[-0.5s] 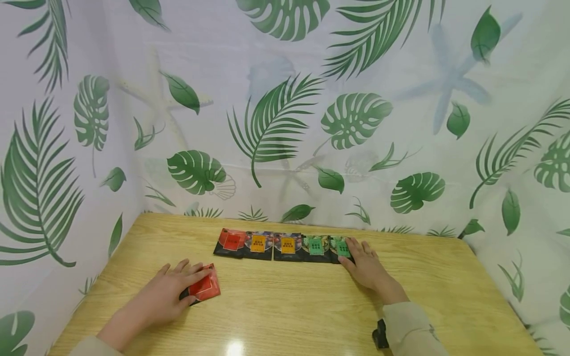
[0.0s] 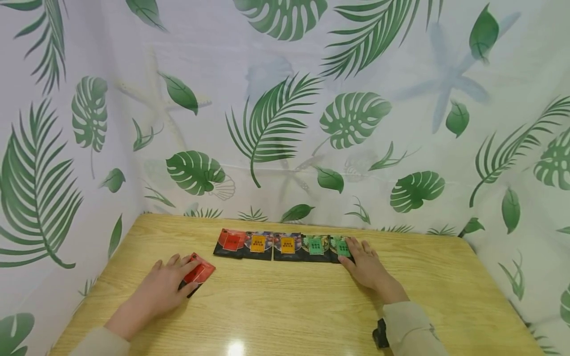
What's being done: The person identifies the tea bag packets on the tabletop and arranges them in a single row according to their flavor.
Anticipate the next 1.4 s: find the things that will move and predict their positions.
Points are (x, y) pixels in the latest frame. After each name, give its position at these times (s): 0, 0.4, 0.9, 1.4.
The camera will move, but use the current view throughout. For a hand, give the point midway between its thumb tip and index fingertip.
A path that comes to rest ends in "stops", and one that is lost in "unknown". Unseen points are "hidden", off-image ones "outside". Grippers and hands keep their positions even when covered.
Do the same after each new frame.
red and black tea bag packet: (195, 273) (194, 260) (197, 248) (202, 243)
left hand: (216, 264) (213, 253) (217, 241) (221, 236)

